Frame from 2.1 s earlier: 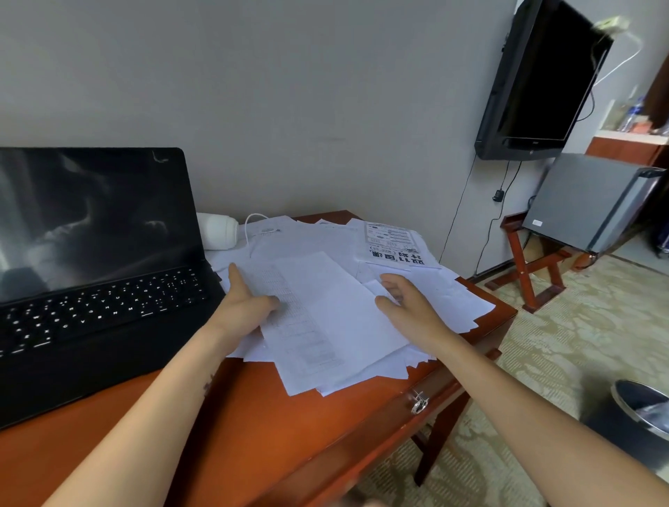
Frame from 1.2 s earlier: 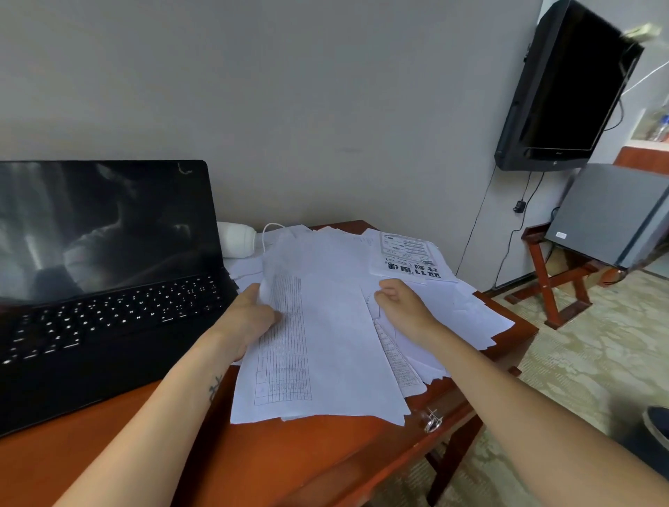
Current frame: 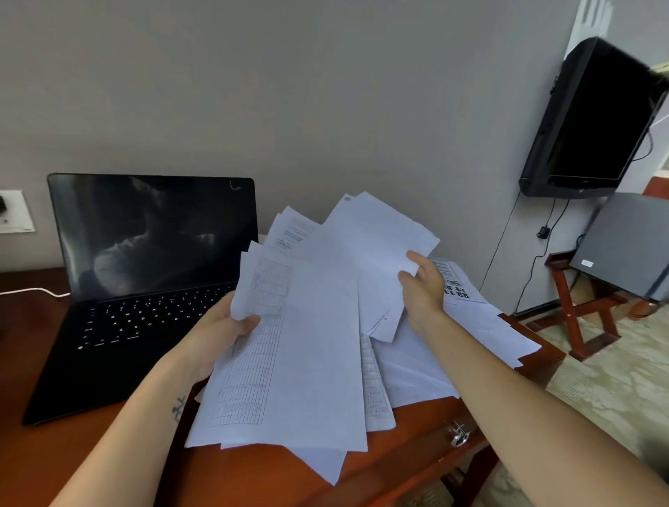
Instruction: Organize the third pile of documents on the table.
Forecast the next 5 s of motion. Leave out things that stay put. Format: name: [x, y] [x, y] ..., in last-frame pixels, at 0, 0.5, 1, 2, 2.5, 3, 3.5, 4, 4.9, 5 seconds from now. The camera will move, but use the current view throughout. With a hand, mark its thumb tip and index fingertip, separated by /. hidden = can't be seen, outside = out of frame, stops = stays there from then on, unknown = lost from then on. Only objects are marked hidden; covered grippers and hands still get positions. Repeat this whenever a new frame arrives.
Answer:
stack of white papers: [298, 335] [279, 317] [298, 330] [287, 294] [283, 255] [297, 275] [278, 278] [270, 299] [285, 282] [298, 284]
left hand: [256, 322]/[264, 296] [238, 304]/[228, 287] [252, 298]/[244, 285] [243, 307]/[240, 263] [223, 272]/[211, 237] [229, 281]/[207, 265] [208, 254]/[197, 235] [196, 246]/[183, 232] [223, 333]/[224, 308] [242, 332]/[244, 305]
right hand: [402, 278]/[404, 256] [441, 298]/[447, 273] [362, 328]/[357, 293] [336, 313]/[364, 278] [349, 286]/[344, 289] [355, 280]/[368, 251] [342, 276]/[342, 270] [336, 279]/[334, 270] [350, 342]/[340, 324] [362, 336]/[353, 321]

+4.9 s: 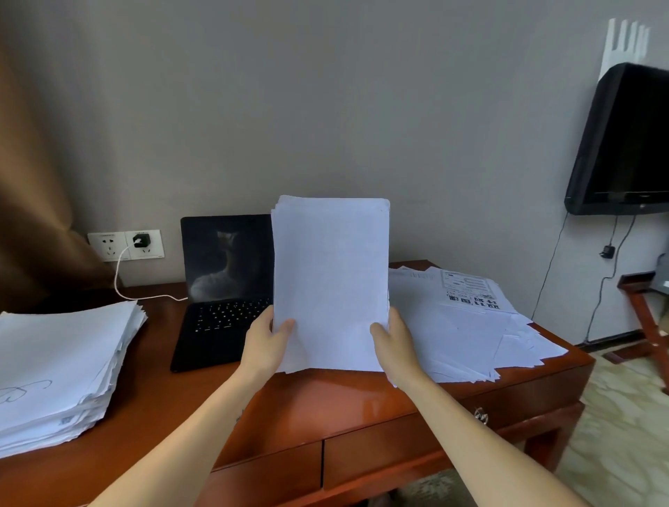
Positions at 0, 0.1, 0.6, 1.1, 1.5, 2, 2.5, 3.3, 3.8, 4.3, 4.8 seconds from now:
stack of white papers: [330, 284] [340, 287] [326, 291] [301, 290] [293, 287] [278, 279] [331, 304] [350, 330] [358, 312] [358, 312] [351, 321]
sheet with an eye drawing: [413, 303] [413, 303] [413, 303] [413, 303] [389, 301] [391, 299] [409, 277] [353, 320] [356, 311] stops
left hand: [289, 319]/[290, 303] [301, 319]/[303, 301] [291, 324]/[299, 304] [272, 325]/[279, 307] [268, 325]/[275, 310] [260, 323]/[262, 303] [299, 330]/[306, 311] [321, 345]/[323, 327] [314, 337]/[323, 313] [318, 332]/[320, 308] [326, 337]/[334, 314]
right hand: [378, 330]/[371, 316] [389, 327]/[381, 315] [403, 342]/[397, 320] [397, 340]/[394, 328] [386, 347]/[393, 325] [396, 334]/[401, 336] [435, 311]/[426, 327] [416, 335]/[427, 327] [418, 322]/[438, 327] [420, 314]/[424, 295] [400, 296]/[390, 292]

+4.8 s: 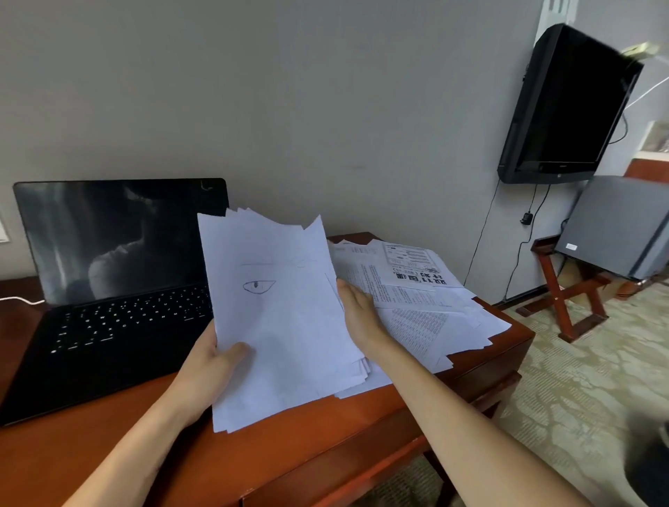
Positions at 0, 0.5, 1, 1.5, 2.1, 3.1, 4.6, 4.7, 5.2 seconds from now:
stack of white papers: [280, 319] [299, 272] [304, 253] [277, 251] [267, 258] [291, 284] [326, 299] [326, 295] [326, 288]
sheet with an eye drawing: [282, 324] [298, 277] [306, 261] [281, 258] [271, 264] [294, 291] hidden hidden hidden
flyer with bold Chinese title: [414, 264] [414, 264] [415, 262] [368, 271] [369, 270] [341, 265] [370, 309] [360, 309] [339, 296]
left hand: [246, 344]/[255, 314] [267, 292]/[271, 269] [285, 283]/[289, 253] [262, 280]/[259, 254] [255, 289]/[252, 264] [271, 304]/[278, 280] [292, 303]/[291, 285] [293, 300]/[292, 283] [311, 300]/[299, 278]
right hand: [341, 282]/[329, 276] [401, 289]/[403, 275] [394, 284]/[401, 278] [406, 292]/[404, 292] [397, 309]/[395, 293] [354, 272]/[348, 271] [416, 314]/[403, 299] [404, 313]/[393, 301] [370, 296]/[378, 274]

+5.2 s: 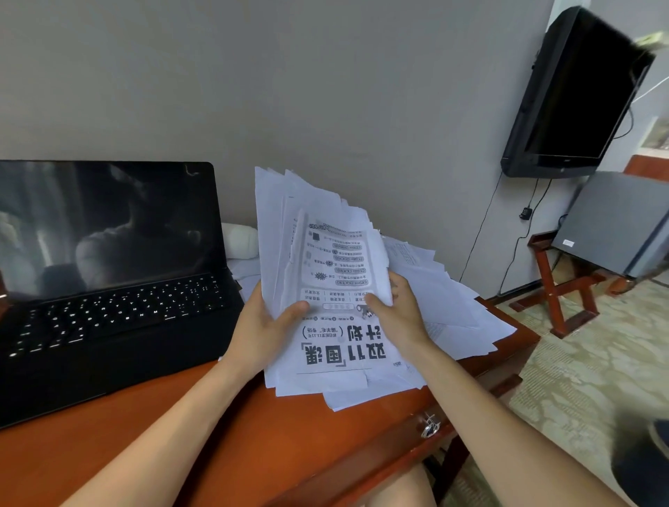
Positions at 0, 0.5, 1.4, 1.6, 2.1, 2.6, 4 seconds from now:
stack of white papers: [322, 287] [288, 286] [222, 247] [204, 238] [212, 245] [212, 249] [284, 290]
flyer with bold Chinese title: [337, 298] [301, 289] [242, 255] [224, 249] [228, 252] [229, 256] hidden
blank white sheets: hidden [395, 288] [367, 277] [353, 271] [342, 276] [343, 274] [306, 289]
left hand: [305, 301]/[293, 277] [265, 297]/[257, 272] [209, 274]/[192, 256] [196, 270]/[180, 256] [201, 274]/[184, 257] [202, 279]/[186, 260] [268, 297]/[255, 277]
right hand: [369, 297]/[379, 273] [393, 317]/[406, 292] [404, 332]/[393, 323] [398, 325]/[381, 310] [344, 324]/[348, 290] [375, 297]/[337, 275] [304, 320]/[288, 315]

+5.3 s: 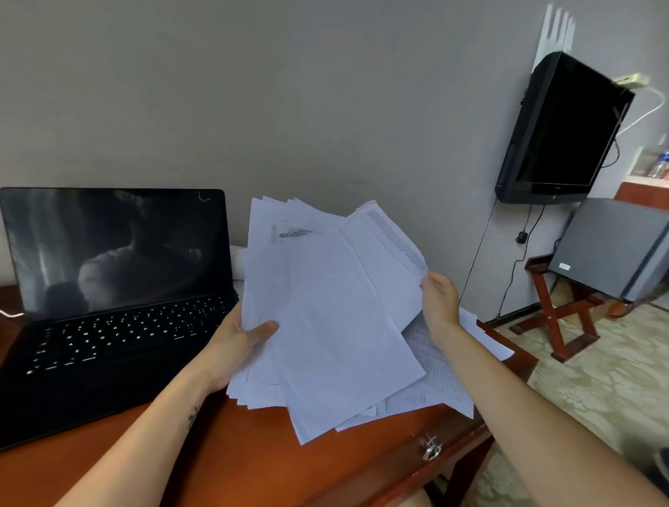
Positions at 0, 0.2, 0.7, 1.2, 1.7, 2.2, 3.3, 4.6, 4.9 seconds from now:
stack of white papers: [319, 314] [329, 329] [331, 327] [333, 342] [331, 312] [268, 293] [233, 312] [322, 303] [268, 302]
blank white sheets: [340, 329] [339, 339] [338, 338] [337, 358] [339, 328] [273, 314] [233, 321] [322, 303] [268, 302]
left hand: [279, 323]/[274, 294] [290, 331]/[286, 301] [279, 323]/[277, 298] [285, 329]/[285, 304] [285, 297]/[282, 282] [204, 307]/[189, 289] [170, 331]/[140, 303] [272, 340]/[275, 323] [235, 346]/[236, 324]
right hand: [423, 282]/[420, 277] [411, 275]/[427, 263] [434, 292]/[428, 274] [386, 289]/[394, 256] [373, 310]/[377, 281] [323, 302]/[329, 277] [309, 324]/[311, 303] [383, 327]/[395, 298] [380, 390]/[396, 351]

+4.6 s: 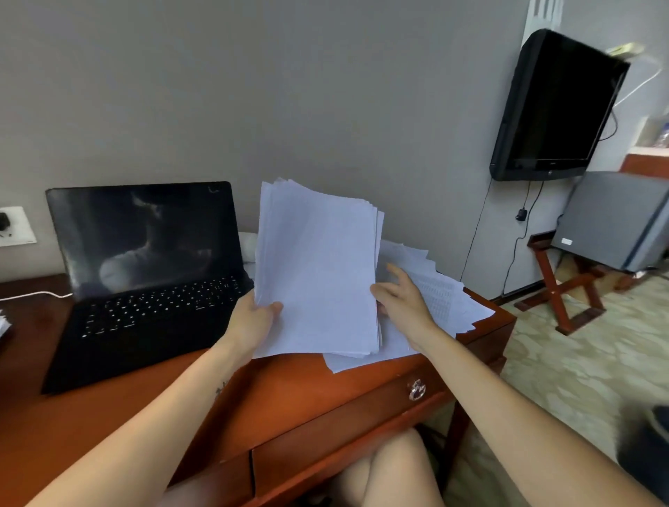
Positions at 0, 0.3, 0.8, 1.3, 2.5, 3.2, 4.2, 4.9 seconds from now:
stack of white papers: [318, 272] [273, 274] [259, 282] [273, 288] [283, 308] [299, 289] [267, 288] [253, 282]
blank white sheets: [318, 272] [273, 274] [259, 282] [273, 288] hidden hidden hidden hidden
sheet with dense printed table: [439, 301] [405, 304] [394, 298] [373, 279] [285, 290] [297, 288] [265, 288] [249, 282]
sheet with printed paragraphs: hidden [336, 273] [336, 273] [336, 273] [336, 273] hidden [334, 273] [360, 273]
left hand: [277, 304]/[279, 290] [247, 310]/[247, 294] [237, 314]/[233, 298] [244, 317]/[243, 301] [246, 303]/[261, 318] [262, 316]/[267, 305] [239, 311]/[240, 297] [230, 307]/[230, 294]
right hand: [370, 289]/[382, 266] [371, 343]/[386, 314] [398, 309]/[399, 307] [397, 285]/[393, 292] [319, 326]/[302, 318] [358, 299]/[357, 286] [329, 293]/[367, 283] [393, 289]/[396, 281]

